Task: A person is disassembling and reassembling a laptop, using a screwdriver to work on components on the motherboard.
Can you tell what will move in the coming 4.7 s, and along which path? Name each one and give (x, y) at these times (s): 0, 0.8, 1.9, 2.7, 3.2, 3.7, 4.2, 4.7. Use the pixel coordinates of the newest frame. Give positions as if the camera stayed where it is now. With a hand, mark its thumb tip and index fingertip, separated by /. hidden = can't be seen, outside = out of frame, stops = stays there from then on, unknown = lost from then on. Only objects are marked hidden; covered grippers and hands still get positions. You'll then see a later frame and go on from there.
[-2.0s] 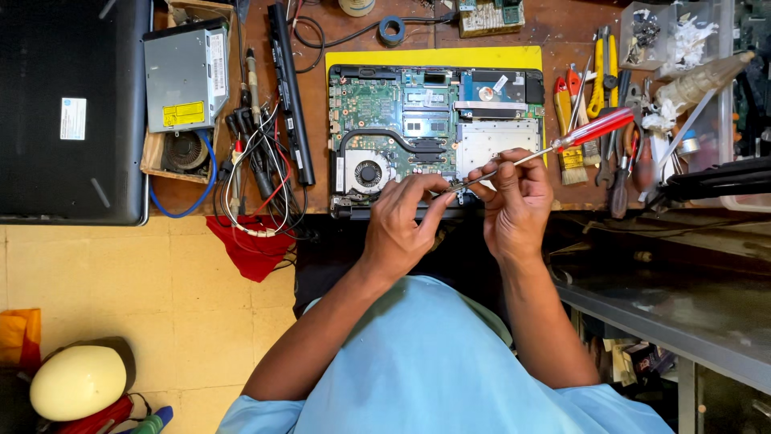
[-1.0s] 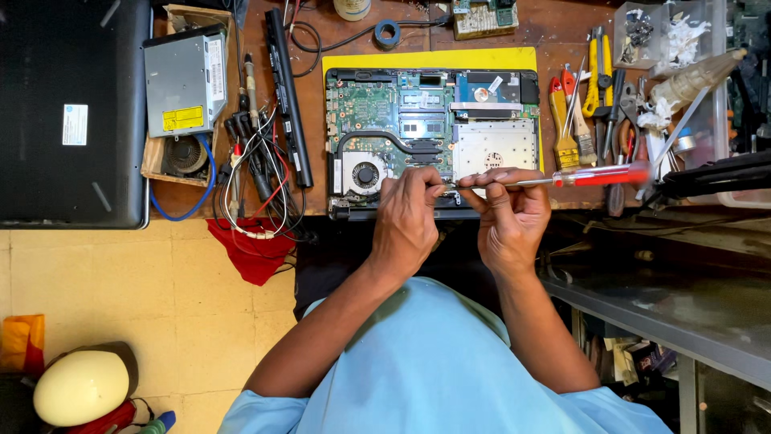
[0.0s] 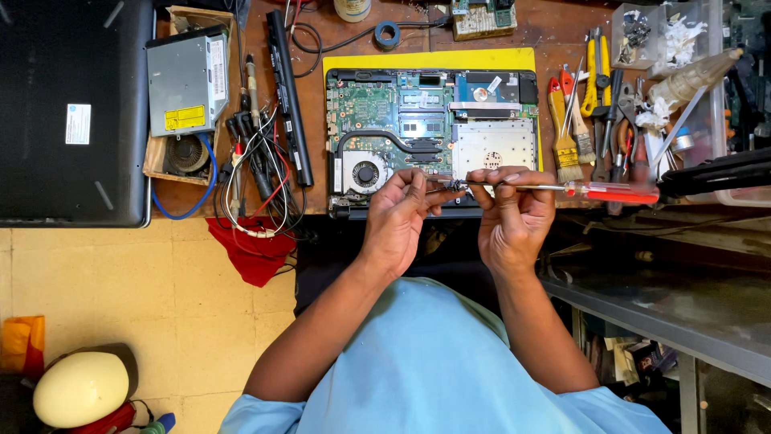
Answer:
red-handled screwdriver: (559, 188) (550, 190) (535, 187) (561, 196) (576, 191) (565, 181) (546, 177) (500, 184)
left hand: (421, 176)/(426, 177) (435, 183)/(438, 182) (448, 190)/(451, 193) (423, 174)/(437, 181) (435, 184)/(440, 168) (435, 203)/(449, 190) (433, 205)/(446, 199) (432, 204)/(445, 200)
right hand: (507, 181)/(512, 182) (492, 185)/(496, 185) (470, 192)/(477, 191) (504, 184)/(509, 190) (522, 177)/(526, 181) (512, 175)/(515, 178) (498, 178)/(500, 179) (458, 187)/(475, 187)

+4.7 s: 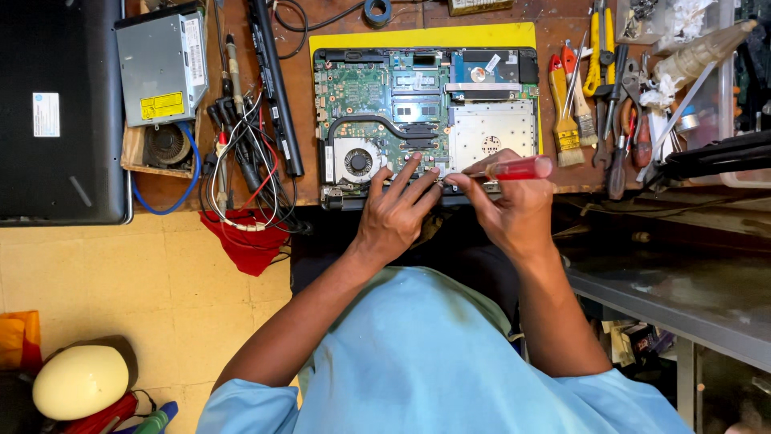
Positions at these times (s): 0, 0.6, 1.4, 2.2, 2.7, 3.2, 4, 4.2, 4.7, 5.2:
red-handled screwdriver: (499, 172) (503, 167) (499, 162) (574, 149) (579, 151) (508, 104) (323, 10) (333, 14) (339, 11) (342, 10)
left hand: (428, 193)/(441, 189) (431, 195)/(441, 189) (428, 194)/(441, 187) (438, 182)/(441, 181) (443, 179)/(442, 180) (481, 183)/(474, 176) (337, 73)/(337, 87) (344, 78)/(343, 90) (347, 79)/(348, 93) (351, 79)/(348, 93)
right hand: (454, 176)/(472, 176) (447, 170)/(458, 165) (453, 175)/(463, 172) (518, 148)/(514, 147) (531, 149)/(526, 149) (494, 133)/(472, 134) (432, 76)/(428, 65) (428, 76)/(427, 69) (432, 63)/(431, 60) (431, 66)/(431, 54)

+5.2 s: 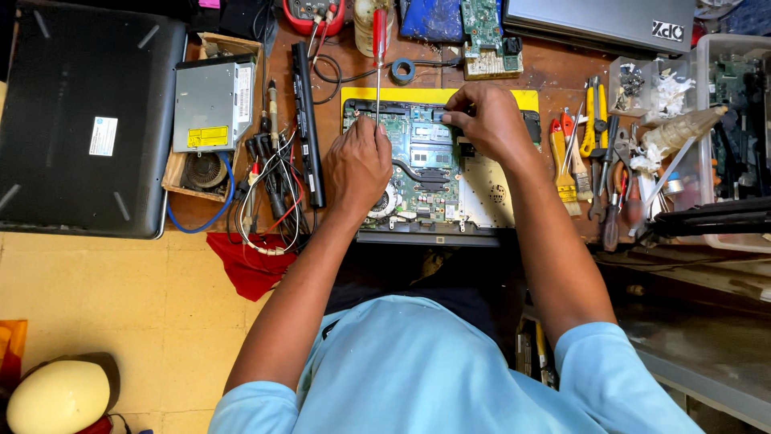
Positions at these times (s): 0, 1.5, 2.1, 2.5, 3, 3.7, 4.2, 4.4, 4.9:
right hand: (448, 121)/(448, 111) (448, 118)/(446, 116) (448, 128)/(446, 120) (446, 120)/(447, 116) (439, 124)/(435, 119) (433, 124)/(429, 120) (429, 119)/(428, 114) (429, 122)/(427, 118) (426, 115)/(429, 120)

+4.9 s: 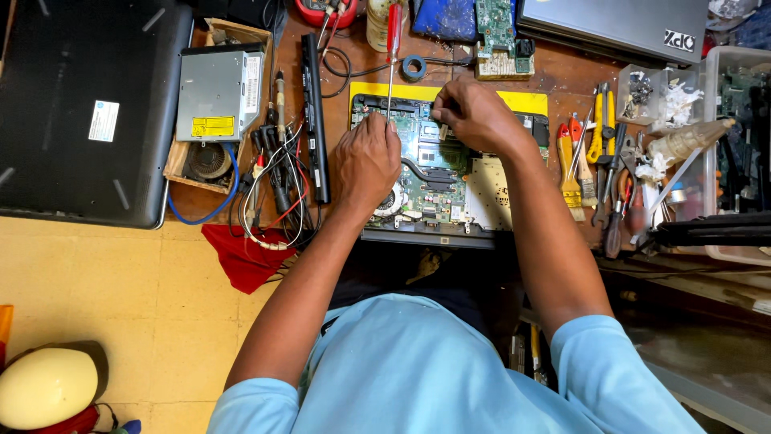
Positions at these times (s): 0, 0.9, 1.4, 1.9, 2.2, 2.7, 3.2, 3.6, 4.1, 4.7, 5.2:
red-handled screwdriver: (392, 70) (392, 69) (392, 68) (392, 66) (409, 71) (402, 82) (400, 83) (401, 83) (401, 83) (401, 83) (401, 90)

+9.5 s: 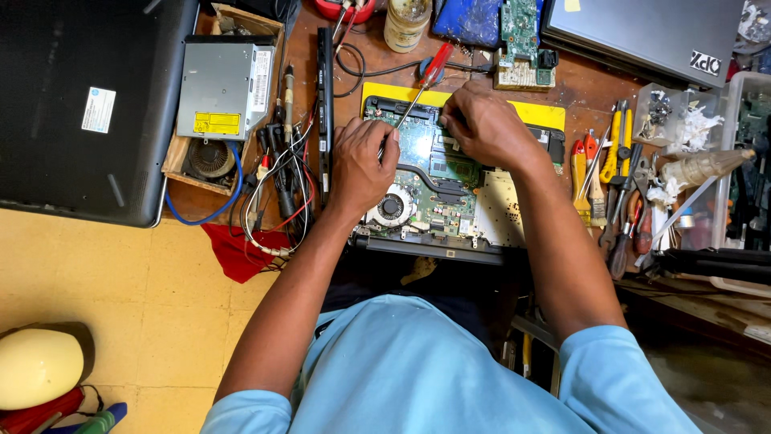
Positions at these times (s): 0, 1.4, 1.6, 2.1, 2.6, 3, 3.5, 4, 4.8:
red-handled screwdriver: (419, 94) (418, 93) (418, 94) (423, 95) (428, 95) (427, 102) (449, 106) (448, 142) (449, 183)
left hand: (394, 133)/(391, 144) (394, 131)/(391, 145) (394, 132)/(391, 146) (397, 133)/(395, 143) (399, 134)/(398, 145) (398, 138)/(398, 150) (416, 145)/(411, 153) (432, 183)/(429, 190) (445, 233)/(436, 213)
right hand: (450, 122)/(449, 122) (452, 130)/(451, 128) (453, 131)/(449, 127) (448, 127)/(446, 120) (447, 124)/(442, 121) (509, 124)/(493, 116) (499, 171)/(502, 148) (503, 156)/(502, 148) (506, 154)/(507, 147)

